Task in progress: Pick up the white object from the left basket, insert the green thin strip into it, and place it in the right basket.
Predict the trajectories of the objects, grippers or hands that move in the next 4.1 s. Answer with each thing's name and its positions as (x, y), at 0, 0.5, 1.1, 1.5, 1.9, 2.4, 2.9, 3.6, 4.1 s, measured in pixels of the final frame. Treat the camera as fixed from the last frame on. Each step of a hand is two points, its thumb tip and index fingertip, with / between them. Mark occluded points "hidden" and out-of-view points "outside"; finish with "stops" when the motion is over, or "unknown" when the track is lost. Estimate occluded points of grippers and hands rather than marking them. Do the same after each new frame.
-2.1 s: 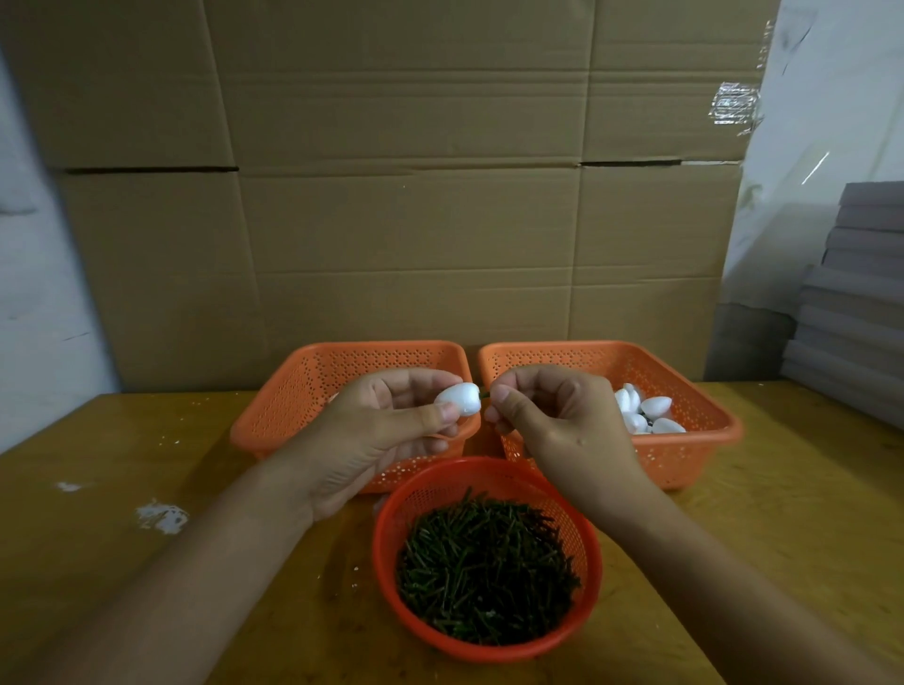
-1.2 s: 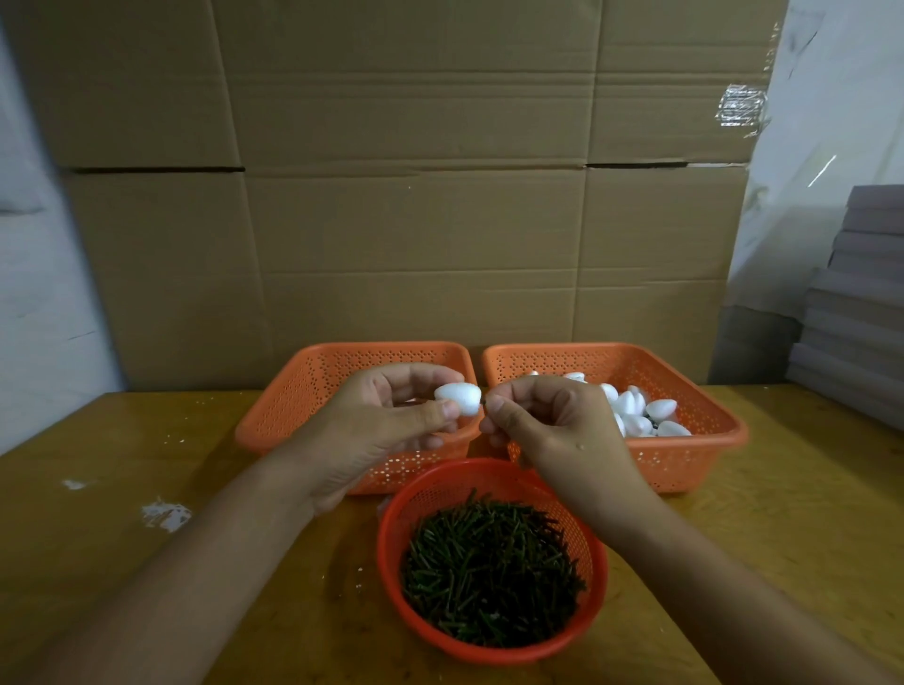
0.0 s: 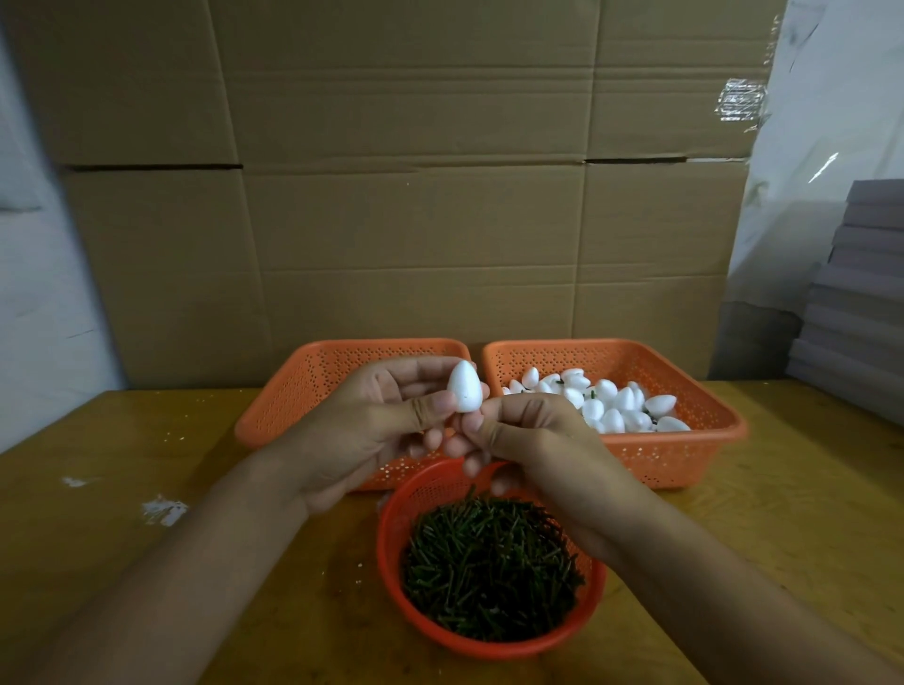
white foam egg: (465, 386) (469, 376) (464, 380) (496, 359) (585, 354) hidden hidden hidden hidden
left hand: (455, 399)/(475, 378) (467, 399)/(467, 358) (459, 397)/(465, 367) (431, 357)/(436, 347) (418, 376)/(428, 359) (374, 360)/(384, 340) (353, 391)/(361, 374) (367, 423)/(385, 402) (369, 424)/(386, 409)
right hand: (462, 418)/(447, 445) (458, 413)/(458, 426) (460, 408)/(452, 428) (498, 386)/(485, 400) (578, 360)/(572, 373) (517, 425)/(501, 432) (480, 602)/(442, 553) (480, 595)/(448, 548) (481, 592)/(448, 543)

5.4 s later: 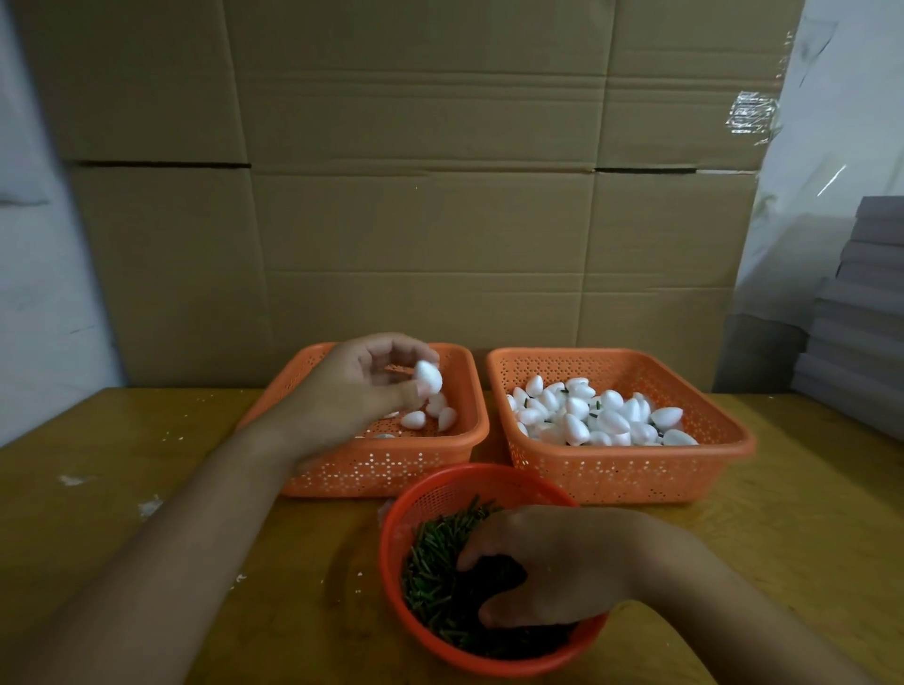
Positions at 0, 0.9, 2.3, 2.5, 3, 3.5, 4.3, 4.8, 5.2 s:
white foam egg: (428, 377) (427, 386) (440, 390) (437, 385) (441, 390) (436, 387) (443, 397) (449, 404) (456, 410)
thin green stem: hidden hidden hidden (467, 450) (485, 415) (480, 418) (480, 406) (478, 411) (483, 413)
left hand: (432, 387)/(438, 362) (425, 370)/(434, 372) (452, 408)/(449, 374) (450, 403)/(448, 368) (453, 406)/(453, 375) (442, 405)/(449, 372) (455, 417)/(455, 380) (456, 425)/(460, 388) (465, 429)/(467, 395)
right hand: (476, 603)/(447, 555) (474, 592)/(458, 574) (479, 521)/(455, 535) (478, 460)/(461, 477) (497, 421)/(485, 465) (493, 424)/(467, 422) (498, 410)/(493, 419) (492, 411)/(487, 424) (491, 414)/(490, 430)

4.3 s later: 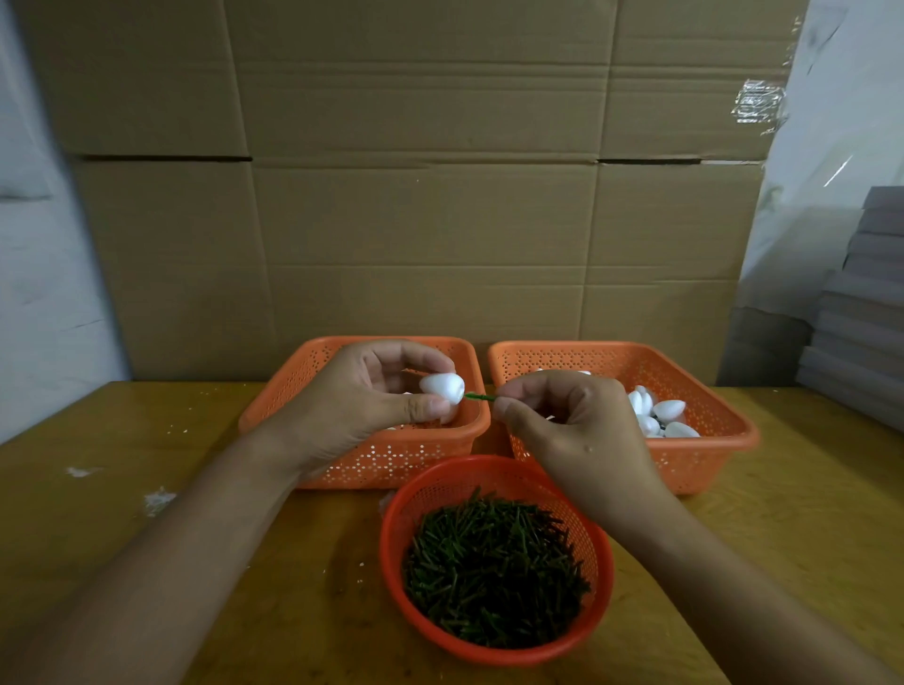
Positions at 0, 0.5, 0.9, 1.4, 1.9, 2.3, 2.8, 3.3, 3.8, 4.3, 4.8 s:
white foam egg: (444, 388) (450, 395) (456, 401) (460, 409) (460, 406) (481, 390) (476, 397) (470, 396) (471, 389) stops
left hand: (456, 408)/(456, 371) (457, 416)/(460, 379) (466, 420)/(468, 386) (470, 434)/(470, 394) (465, 432)/(469, 359) (466, 411)/(466, 342) (475, 412)/(480, 387) (471, 395)/(496, 375) (476, 408)/(488, 370) stops
right hand: (499, 401)/(493, 410) (493, 403)/(487, 415) (491, 406)/(490, 421) (487, 411)/(484, 429) (475, 423)/(472, 442) (464, 422)/(470, 442) (462, 426)/(469, 460) (461, 431)/(455, 453) (462, 422)/(462, 442) (459, 423)/(459, 443) (463, 417)/(462, 436)

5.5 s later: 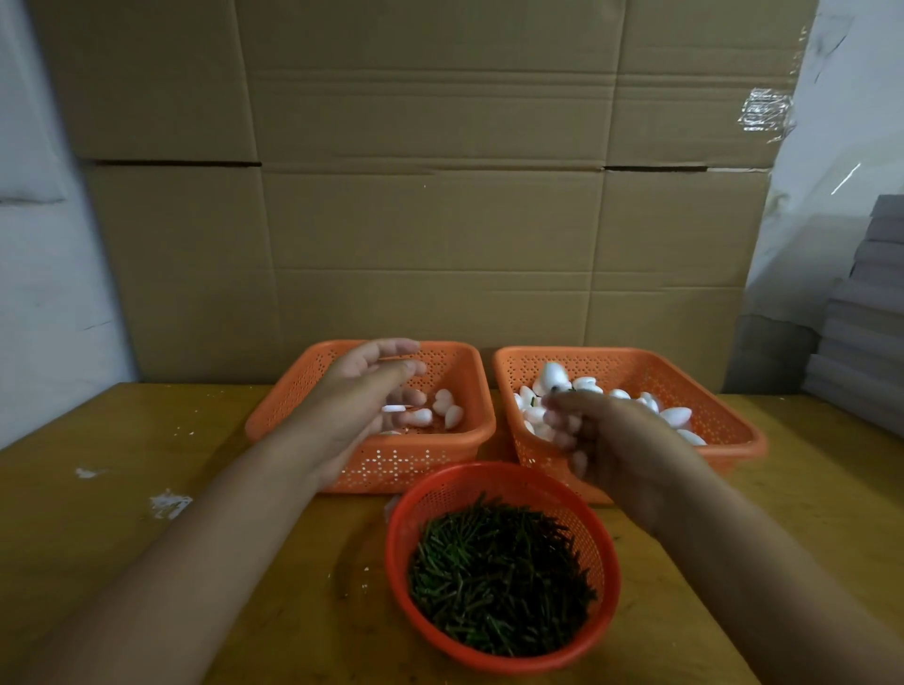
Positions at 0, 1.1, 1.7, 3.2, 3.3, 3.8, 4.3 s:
white foam egg: hidden hidden hidden hidden hidden (436, 376) (446, 397)
left hand: (414, 364)/(421, 347) (376, 390)/(385, 373) (384, 417)/(405, 407) (408, 431)/(429, 433) (408, 428)/(425, 431) (438, 400)/(456, 360) (460, 425)/(471, 384)
right hand: (544, 405)/(540, 408) (492, 605)/(455, 561) (491, 599)/(456, 565) (486, 576)/(467, 568) stops

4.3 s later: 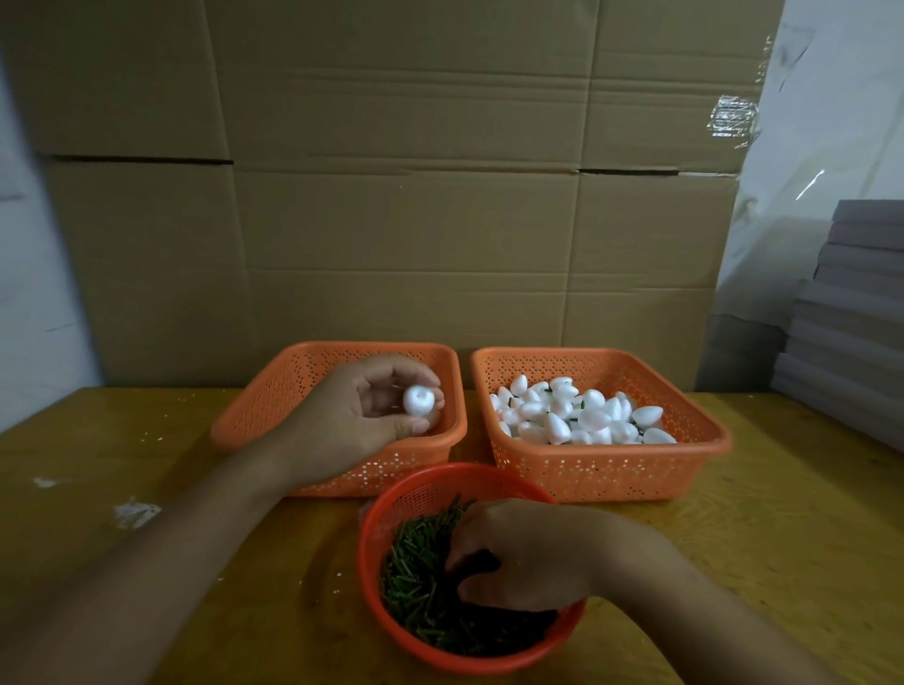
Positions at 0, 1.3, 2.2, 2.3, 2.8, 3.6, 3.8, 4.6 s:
white foam egg: (418, 400) (408, 375) (415, 379) (416, 381) (416, 377) (427, 389) (437, 394) (444, 401)
thin green stem: hidden hidden hidden hidden (478, 423) (473, 400) (480, 391) (472, 401)
left hand: (432, 428)/(443, 386) (395, 350)/(434, 381) (410, 354)/(430, 379) (412, 356)/(434, 380) (405, 370)/(423, 365) (418, 394)/(432, 372) (426, 396)/(444, 377) (437, 403)/(451, 377)
right hand: (458, 578)/(437, 567) (464, 577)/(437, 556) (464, 532)/(446, 537) (461, 531)/(444, 537) (491, 423)/(469, 395) (493, 409)/(476, 393) (498, 388)/(490, 396) (481, 396)/(473, 411)

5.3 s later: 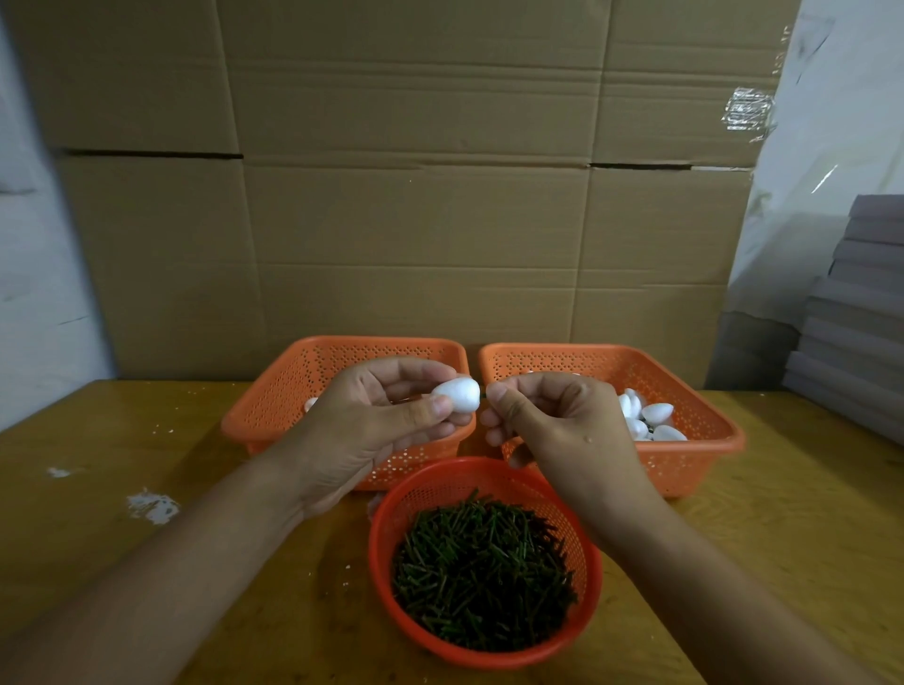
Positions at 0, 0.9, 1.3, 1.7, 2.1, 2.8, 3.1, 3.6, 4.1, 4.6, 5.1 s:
white foam egg: (458, 395) (456, 397) (460, 390) (462, 392) (461, 389) (455, 396) (457, 400) (457, 390) (454, 397) (449, 382) (551, 345)
thin green stem: (483, 394) hidden hidden hidden hidden hidden hidden hidden hidden (458, 411) (550, 368)
left hand: (452, 402)/(460, 373) (452, 391)/(457, 359) (459, 403)/(462, 366) (462, 409)/(470, 379) (453, 406)/(467, 380) (446, 405)/(466, 389) (451, 409)/(475, 396) (447, 389)/(463, 365) (445, 404)/(472, 391) (448, 393)/(457, 375) (424, 374)/(436, 363)
right hand: (490, 384)/(482, 409) (448, 433)/(439, 444) (445, 431)/(445, 440) (445, 430)/(445, 449) (452, 425)/(442, 446) (448, 432)/(440, 453) (446, 439)/(441, 460) (447, 426)/(446, 447) (446, 435)/(441, 460) (455, 423)/(451, 435) (545, 380)/(539, 389)

